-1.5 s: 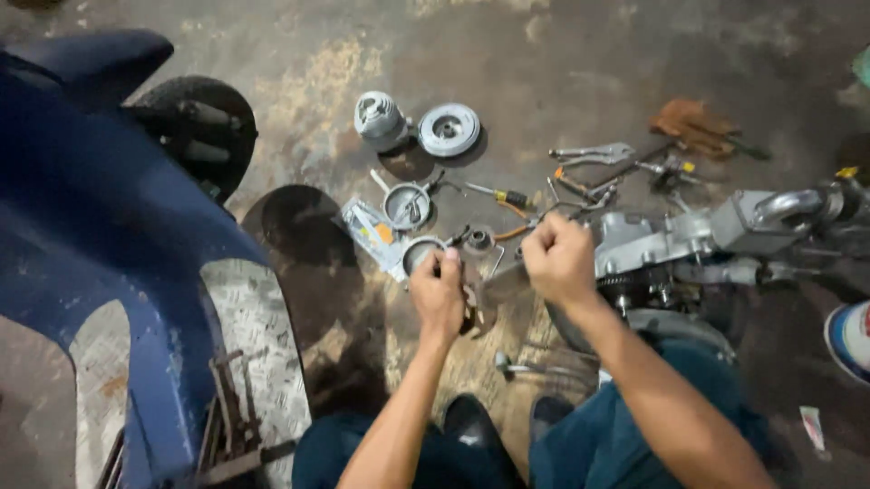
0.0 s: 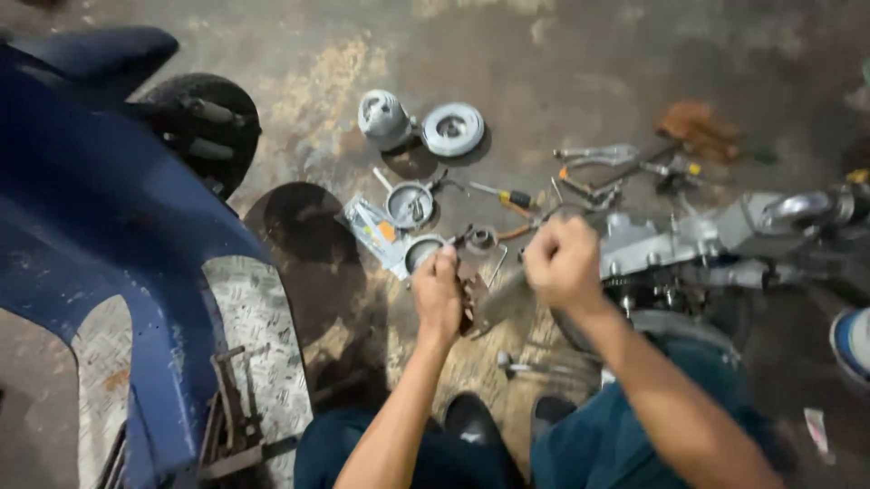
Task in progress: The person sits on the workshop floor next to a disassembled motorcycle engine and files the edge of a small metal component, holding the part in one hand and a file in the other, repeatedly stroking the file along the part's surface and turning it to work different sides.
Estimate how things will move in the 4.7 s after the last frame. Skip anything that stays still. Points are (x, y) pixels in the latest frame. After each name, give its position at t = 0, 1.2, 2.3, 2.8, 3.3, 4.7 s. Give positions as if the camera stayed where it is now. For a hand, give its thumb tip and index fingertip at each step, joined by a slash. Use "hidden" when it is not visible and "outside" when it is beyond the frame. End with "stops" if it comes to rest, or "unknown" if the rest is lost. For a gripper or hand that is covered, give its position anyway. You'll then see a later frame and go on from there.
long flat dark file (wire-brush-like): (514, 288) (505, 297) (511, 293) (500, 305) (496, 315) (502, 301)
right hand: (538, 238)/(551, 262) (528, 242)/(538, 268) (535, 240)/(542, 262) (514, 256)/(525, 273) (510, 265)/(519, 282) (522, 255)/(535, 271)

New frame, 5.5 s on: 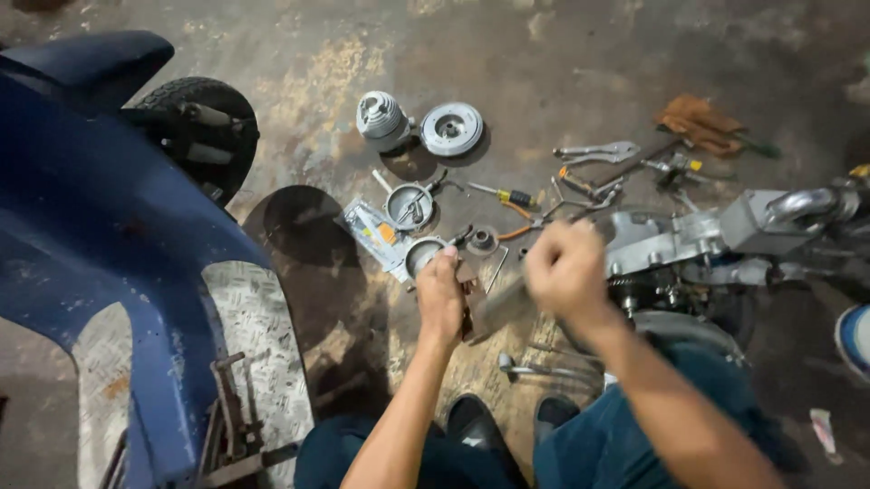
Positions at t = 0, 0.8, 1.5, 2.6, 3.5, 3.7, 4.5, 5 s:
rusty brown metal clutch part: (470, 299) (477, 291) (472, 297) (472, 298) (479, 300) (478, 297) (463, 301) (463, 279)
long flat dark file (wire-brush-like): (511, 302) (504, 309) (517, 291) (515, 285) (519, 287) (521, 284) (559, 256) (561, 230)
left hand: (455, 250)/(466, 274) (471, 253)/(484, 279) (445, 248)/(457, 272) (455, 251)/(468, 275) (458, 254)/(464, 269) (457, 252)/(463, 265) (442, 244)/(469, 268) (419, 239)/(465, 259)
right hand: (541, 241)/(551, 268) (529, 253)/(540, 275) (539, 243)/(551, 261) (536, 238)/(550, 255) (536, 240)/(551, 256) (539, 238)/(554, 254) (569, 219)/(574, 241) (571, 190)/(560, 220)

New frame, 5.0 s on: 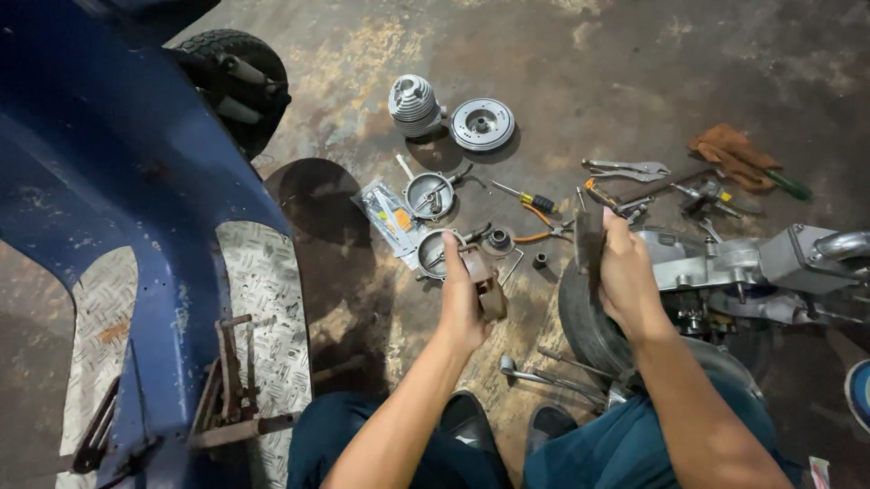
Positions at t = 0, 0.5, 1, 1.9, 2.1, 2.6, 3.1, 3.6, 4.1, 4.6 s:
rusty brown metal clutch part: (484, 283) (484, 276) (492, 271) (507, 278) (509, 278) (504, 278) (506, 268) (514, 276) (507, 262) (511, 272)
long flat dark file (wire-brush-like): (590, 249) (542, 222) (518, 295) (531, 261) (535, 256) (539, 305) (538, 300) (544, 289) (534, 244) (539, 252)
left hand: (447, 236)/(487, 263) (447, 225)/(472, 243) (462, 224)/(486, 247) (485, 228)/(494, 243) (493, 237)/(495, 249) (488, 232)/(490, 242) (492, 231)/(491, 232) (495, 227)/(499, 237) (502, 243)/(503, 249) (503, 240)/(506, 248)
right hand: (607, 210)/(591, 238) (558, 242)/(556, 228) (524, 339)/(524, 287) (533, 300)/(540, 257) (534, 299)/(543, 252) (537, 355)/(549, 306) (539, 353)/(546, 306) (545, 343)/(553, 292) (539, 418)/(550, 376) (541, 374)/(553, 330)

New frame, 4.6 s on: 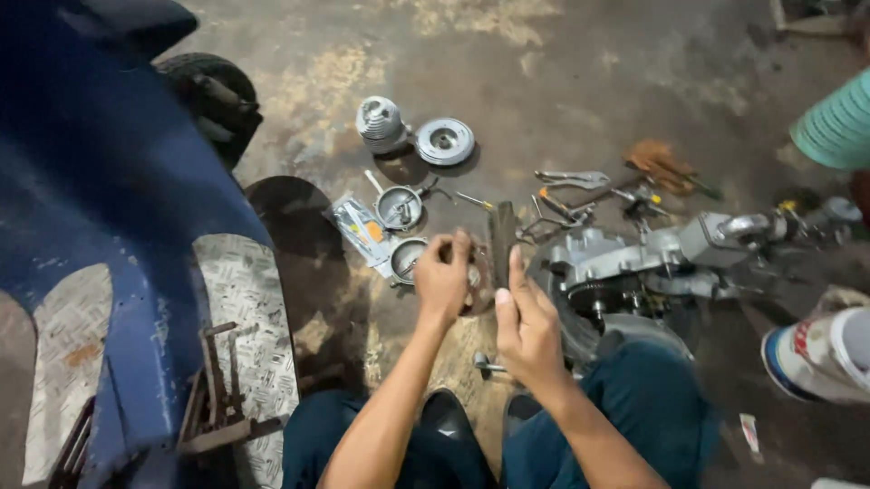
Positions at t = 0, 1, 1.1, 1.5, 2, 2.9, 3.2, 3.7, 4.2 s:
long flat dark file (wire-brush-like): (503, 255) (542, 235) (548, 230) (543, 239) (512, 271) (535, 283) (530, 283) (528, 286) (523, 284)
left hand: (468, 249)/(471, 258) (469, 244)/(480, 253) (465, 249)/(484, 257) (455, 247)/(489, 260) (469, 256)/(475, 253) (449, 253)/(474, 256) (443, 253)/(479, 256) (451, 253)/(480, 261) (451, 252)/(480, 261)
right hand: (510, 367)/(519, 324) (551, 264)/(552, 224) (558, 257)/(563, 218) (552, 268)/(558, 225) (492, 326)/(509, 284) (480, 321)/(516, 280) (480, 324)/(509, 285) (479, 320)/(505, 285) (476, 321)/(504, 293)

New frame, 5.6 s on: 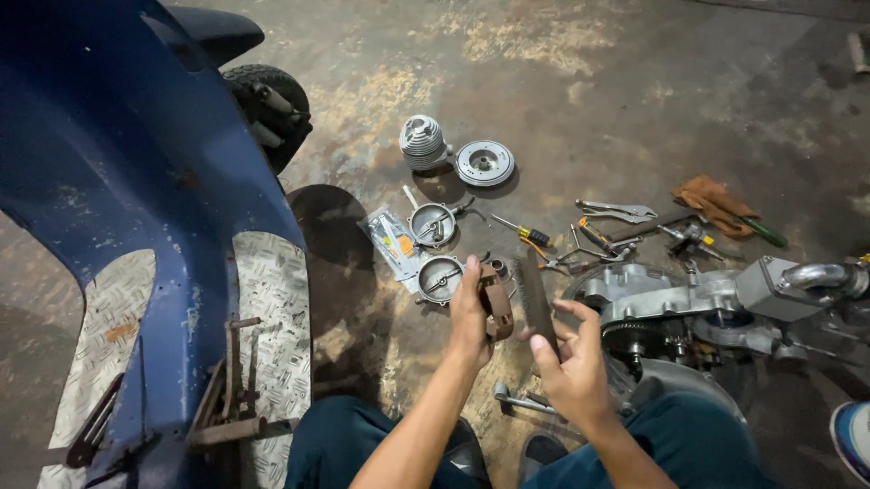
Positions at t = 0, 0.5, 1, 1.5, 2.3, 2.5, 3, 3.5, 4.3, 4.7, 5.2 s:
rusty brown metal clutch part: (495, 302) (489, 300) (476, 291) (484, 303) (479, 296) (472, 291) (485, 297) (483, 298) (469, 290) stops
long flat dark file (wire-brush-like): (534, 302) (532, 303) (520, 312) (513, 322) (513, 319) (507, 316) (518, 305) (507, 323) (518, 319) (502, 316) (499, 315)
left hand: (470, 262)/(493, 280) (462, 260)/(490, 275) (440, 255)/(475, 271) (459, 262)/(474, 287) (450, 251)/(468, 277) (439, 249)/(467, 275) (471, 262)/(474, 269) (467, 254)/(476, 261) (432, 246)/(460, 269) (430, 252)/(460, 274) (425, 248)/(454, 265)
right hand: (538, 347)/(557, 304) (533, 347)/(550, 307) (521, 353)/(535, 306) (515, 366)/(524, 334) (513, 358)/(522, 326) (507, 359)/(515, 327) (513, 336)/(527, 308) (504, 362)/(518, 334) (516, 354)/(529, 314) (503, 356)/(514, 315) (505, 359)/(508, 322)

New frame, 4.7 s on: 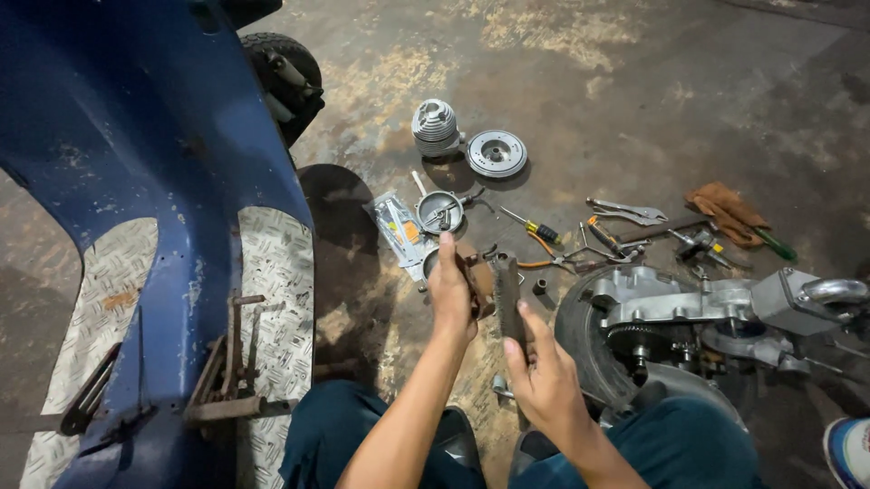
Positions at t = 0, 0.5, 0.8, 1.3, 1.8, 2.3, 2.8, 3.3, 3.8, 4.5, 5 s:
rusty brown metal clutch part: (478, 283) (473, 280) (480, 287) (491, 293) (485, 293) (488, 295) (487, 292) (489, 290) (485, 287) (487, 286) (500, 296)
long flat dark file (wire-brush-like): (510, 308) (507, 307) (508, 311) (521, 308) (519, 311) (521, 310) (521, 308) (525, 308) (524, 308) (518, 308) (532, 283)
left hand: (440, 238)/(469, 263) (435, 234)/(463, 254) (451, 240)/(472, 272) (470, 250)/(484, 270) (454, 246)/(478, 278) (462, 250)/(482, 281) (460, 247)/(477, 281) (467, 248)/(481, 273) (472, 247)/(481, 256) (469, 247)/(476, 255) (487, 258)/(491, 264)
right hand: (509, 349)/(523, 308) (511, 352)/(516, 315) (514, 352)/(518, 319) (524, 350)/(532, 313) (519, 353)/(526, 315) (519, 351)/(525, 316) (522, 348)/(528, 310) (524, 350)/(532, 314) (523, 351)/(529, 314) (516, 353)/(527, 313) (528, 323)/(537, 286)

